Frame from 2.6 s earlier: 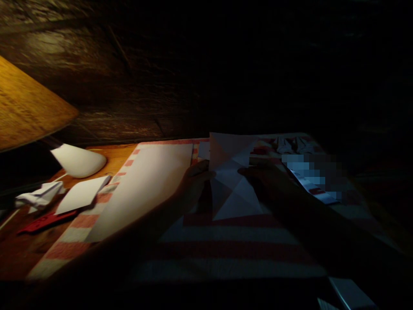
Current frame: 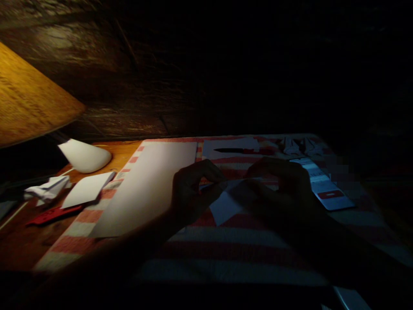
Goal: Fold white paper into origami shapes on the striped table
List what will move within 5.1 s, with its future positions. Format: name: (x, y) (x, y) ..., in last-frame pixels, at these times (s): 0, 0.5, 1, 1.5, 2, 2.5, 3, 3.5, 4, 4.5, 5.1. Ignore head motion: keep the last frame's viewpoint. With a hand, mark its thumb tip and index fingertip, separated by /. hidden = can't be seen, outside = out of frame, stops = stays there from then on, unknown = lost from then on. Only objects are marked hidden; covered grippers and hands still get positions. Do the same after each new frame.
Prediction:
creased white origami paper: (229, 195) (236, 192) (242, 189) (241, 185) (238, 189) (236, 194) (235, 194) (233, 196) (235, 192) stops
left hand: (227, 184)/(226, 190) (218, 170)/(216, 173) (214, 167)/(219, 164) (224, 178)/(222, 175) (216, 182)/(218, 176) (223, 196)/(227, 187) (221, 190)/(230, 189) (227, 203)/(231, 194) (228, 188)/(232, 181) (223, 186)/(234, 179) (224, 184)/(225, 173)
right hand: (246, 182)/(249, 186) (257, 166)/(259, 168) (254, 167)/(258, 172) (253, 163)/(245, 168) (254, 201)/(237, 176) (254, 203)/(237, 177) (252, 184)/(242, 187) (244, 193)/(234, 195) (239, 189)/(232, 181) (241, 189)/(236, 182) (240, 182)/(237, 172)

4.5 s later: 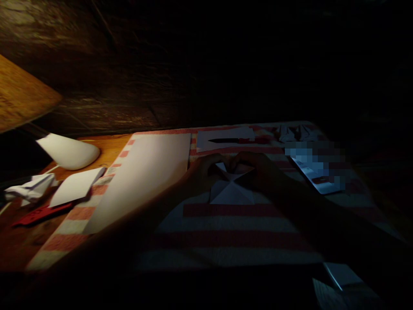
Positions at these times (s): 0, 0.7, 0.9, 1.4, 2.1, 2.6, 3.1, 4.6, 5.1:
creased white origami paper: (231, 182) (230, 181) (231, 181) (228, 179) (223, 159) (228, 161) (232, 158) (227, 163) (228, 165)
left hand: (219, 176)/(230, 168) (220, 175)/(220, 164) (220, 173)/(222, 166) (211, 167)/(211, 150) (224, 168)/(225, 160) (221, 164)/(215, 152) (216, 162)/(210, 167) (223, 170)/(213, 175) (219, 177)/(221, 175)
right hand: (236, 179)/(231, 171) (236, 172)/(233, 161) (236, 169)/(233, 160) (243, 169)/(238, 167) (238, 172)/(238, 165) (241, 163)/(243, 162) (238, 161)/(238, 160) (235, 172)/(236, 172) (237, 180)/(237, 175)

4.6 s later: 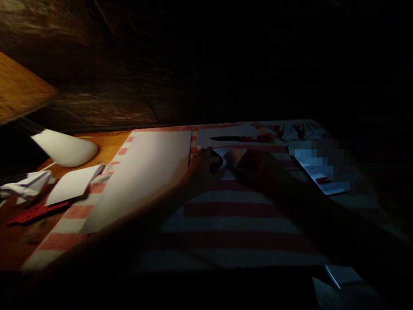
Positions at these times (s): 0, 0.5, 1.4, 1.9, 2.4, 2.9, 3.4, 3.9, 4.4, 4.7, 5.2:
creased white origami paper: (228, 162) (230, 164) (231, 166) (230, 168) (225, 173) (227, 173) (225, 175) (225, 176) (224, 176) (224, 176) (229, 173)
left hand: (224, 169)/(214, 174) (221, 176)/(222, 174) (221, 175)/(228, 178) (220, 178)/(217, 160) (221, 174)/(226, 167) (224, 177)/(226, 170) (225, 179)/(224, 176) (226, 179)/(229, 178) (229, 181)/(229, 178) stops
right hand: (237, 171)/(237, 171) (239, 179)/(239, 175) (239, 177)/(237, 173) (241, 177)/(245, 166) (236, 177)/(234, 170) (236, 181)/(236, 172) (233, 184)/(234, 174) (236, 183)/(233, 177) (236, 181)/(233, 176) (238, 180)/(235, 175) (244, 170)/(236, 168)

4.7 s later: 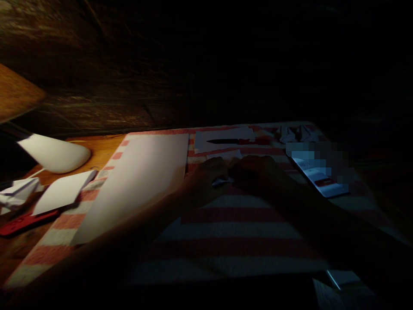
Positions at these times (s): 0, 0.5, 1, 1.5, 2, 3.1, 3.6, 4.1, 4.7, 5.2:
creased white origami paper: (223, 180) (228, 176) (234, 174) (234, 175) (233, 175) (229, 175) (227, 176) (226, 177) (227, 175) (228, 174)
left hand: (229, 183)/(227, 183) (228, 183)/(230, 183) (229, 183)/(232, 182) (228, 184)/(233, 182) (229, 183)/(234, 183) (222, 184)/(231, 185) (220, 184)/(226, 184) (216, 181)/(222, 183) (217, 186)/(221, 186) (218, 186)/(223, 186)
right hand: (237, 183)/(233, 179) (243, 173)/(235, 171) (248, 179)/(242, 176) (244, 181)/(236, 177) (249, 172)/(235, 172) (236, 179)/(233, 178) (238, 179)/(232, 179) (238, 179)/(225, 174) (240, 180)/(231, 177) (240, 179)/(228, 175)

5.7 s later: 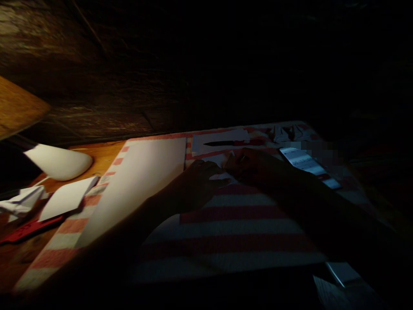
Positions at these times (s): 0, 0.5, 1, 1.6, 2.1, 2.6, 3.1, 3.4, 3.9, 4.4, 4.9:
creased white origami paper: (225, 172) (226, 171) (226, 174) (218, 173) (231, 183) (225, 176) (229, 182) (230, 185) (232, 183) (228, 175) (231, 187)
left hand: (215, 188)/(230, 183) (214, 186)/(232, 184) (217, 186)/(232, 182) (221, 173)/(226, 167) (228, 178)/(220, 170) (227, 179)/(221, 170) (232, 184)/(229, 184) (231, 188)/(227, 186) (225, 187)/(219, 193) (215, 177)/(208, 185) (207, 169)/(212, 172)
right hand: (239, 178)/(235, 179) (238, 172)/(239, 171) (236, 172)/(234, 167) (232, 172)/(232, 168) (225, 180)/(226, 174) (226, 178)/(226, 176) (236, 180)/(233, 181) (239, 182)/(239, 190) (240, 178)/(237, 185) (240, 175)/(248, 181) (243, 163)/(248, 172)

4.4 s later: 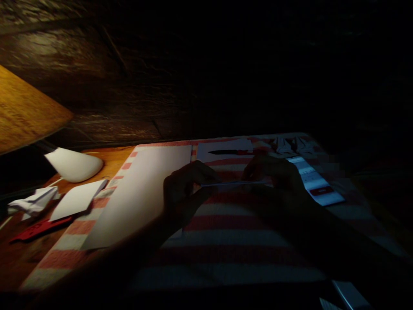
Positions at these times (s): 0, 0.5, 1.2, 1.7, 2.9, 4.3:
creased white origami paper: (232, 184) (235, 196) (229, 192) (234, 198) (234, 202) (241, 196)
left hand: (220, 186)/(214, 193) (212, 177)/(218, 180) (210, 159)/(225, 171) (223, 182)/(219, 166) (230, 190)/(227, 196) (227, 197)/(221, 187)
right hand: (244, 185)/(252, 191) (247, 173)/(251, 182) (240, 175)/(236, 168) (237, 182)/(232, 170) (237, 193)/(245, 201) (243, 177)/(241, 169)

